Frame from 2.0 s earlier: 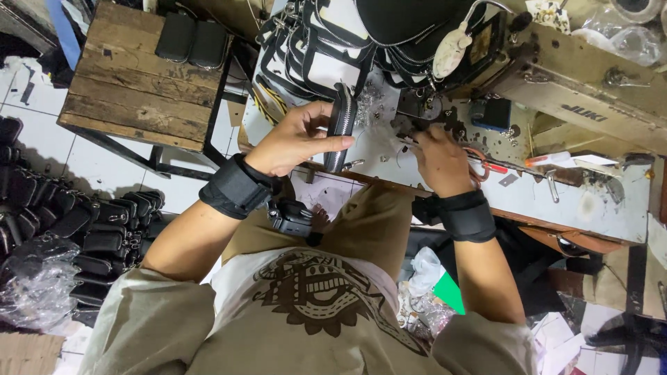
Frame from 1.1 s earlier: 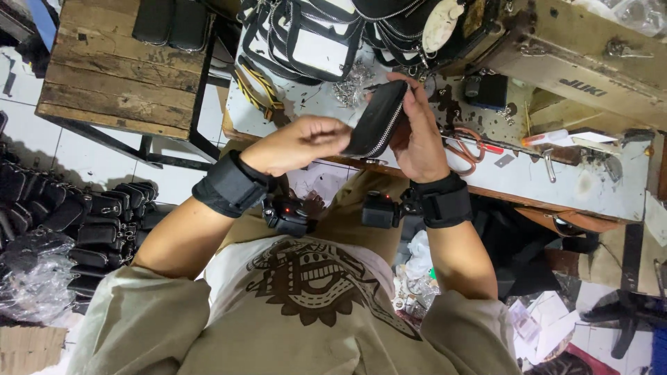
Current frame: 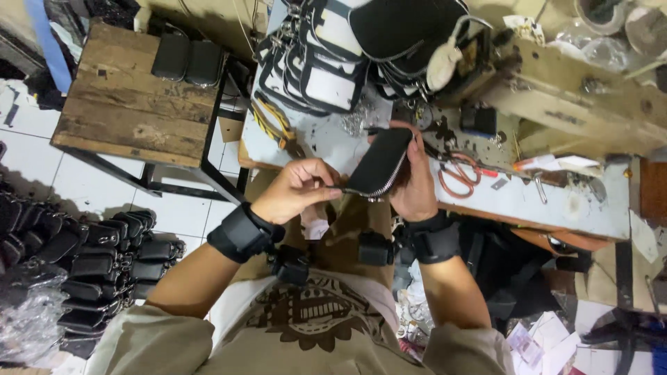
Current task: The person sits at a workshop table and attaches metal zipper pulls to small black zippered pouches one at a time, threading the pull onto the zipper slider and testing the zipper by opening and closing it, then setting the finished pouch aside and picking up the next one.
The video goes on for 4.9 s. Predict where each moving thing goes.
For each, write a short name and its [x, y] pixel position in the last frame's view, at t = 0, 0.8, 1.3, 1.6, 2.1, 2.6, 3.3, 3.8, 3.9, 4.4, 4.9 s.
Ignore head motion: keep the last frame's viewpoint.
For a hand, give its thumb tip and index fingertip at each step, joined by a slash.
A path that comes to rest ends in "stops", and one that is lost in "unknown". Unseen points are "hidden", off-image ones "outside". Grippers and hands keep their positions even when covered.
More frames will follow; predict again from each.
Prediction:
black zippered pouch: [379, 162] [383, 166] [349, 171] [340, 178] [337, 189] [332, 189] [333, 186] [338, 175] [339, 174] [339, 178] [336, 181]
metal zipper pull: [364, 215] [364, 215] [364, 215] [364, 215] hidden hidden hidden [390, 182] [388, 180] [371, 162] [353, 150]
left hand: [342, 196]/[334, 187] [346, 193]/[345, 181] [354, 159]/[350, 147] [350, 163]/[344, 152] [352, 177]/[350, 171] [349, 175]/[350, 162] [345, 161]/[343, 165] [347, 150]/[347, 153] [348, 154]/[349, 153] [349, 161]/[352, 153] [351, 164]/[354, 157]
right hand: [414, 143]/[394, 125] [409, 160]/[403, 125] [340, 207]/[368, 159] [340, 217]/[361, 151] [357, 170]/[351, 151] [354, 171]/[351, 169] [368, 179]/[354, 176] [375, 185]/[376, 177] [372, 185]/[374, 181] [366, 174]/[364, 160] [359, 151]/[360, 141]

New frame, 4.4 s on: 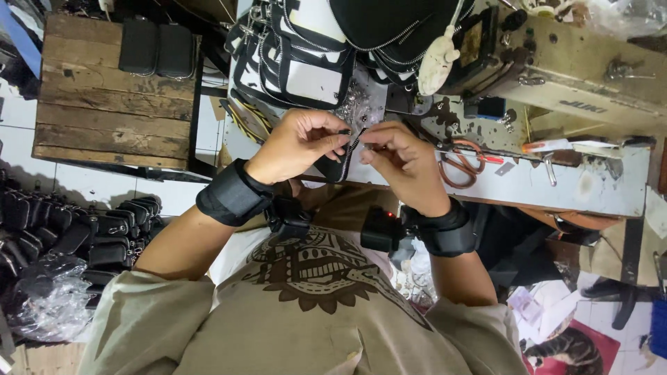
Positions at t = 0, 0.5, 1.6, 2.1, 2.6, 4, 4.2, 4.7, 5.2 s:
black zippered pouch: [338, 158] [336, 162] [336, 159] [335, 167] [334, 177] [355, 155] stops
metal zipper pull: [364, 148] [350, 135] [365, 126] [352, 144] [344, 159] [350, 140] [351, 141] stops
left hand: [349, 140]/[351, 131] [350, 143]/[353, 136] [345, 134]/[347, 135] [337, 140]/[340, 141] [339, 152]/[338, 156] [350, 127]/[345, 142] [350, 129]/[345, 143] stops
right hand: [366, 154]/[363, 139] [358, 129]/[360, 118] [369, 130]/[366, 111] [352, 146]/[354, 151] [344, 167]/[354, 169] [349, 151]/[356, 141] stops

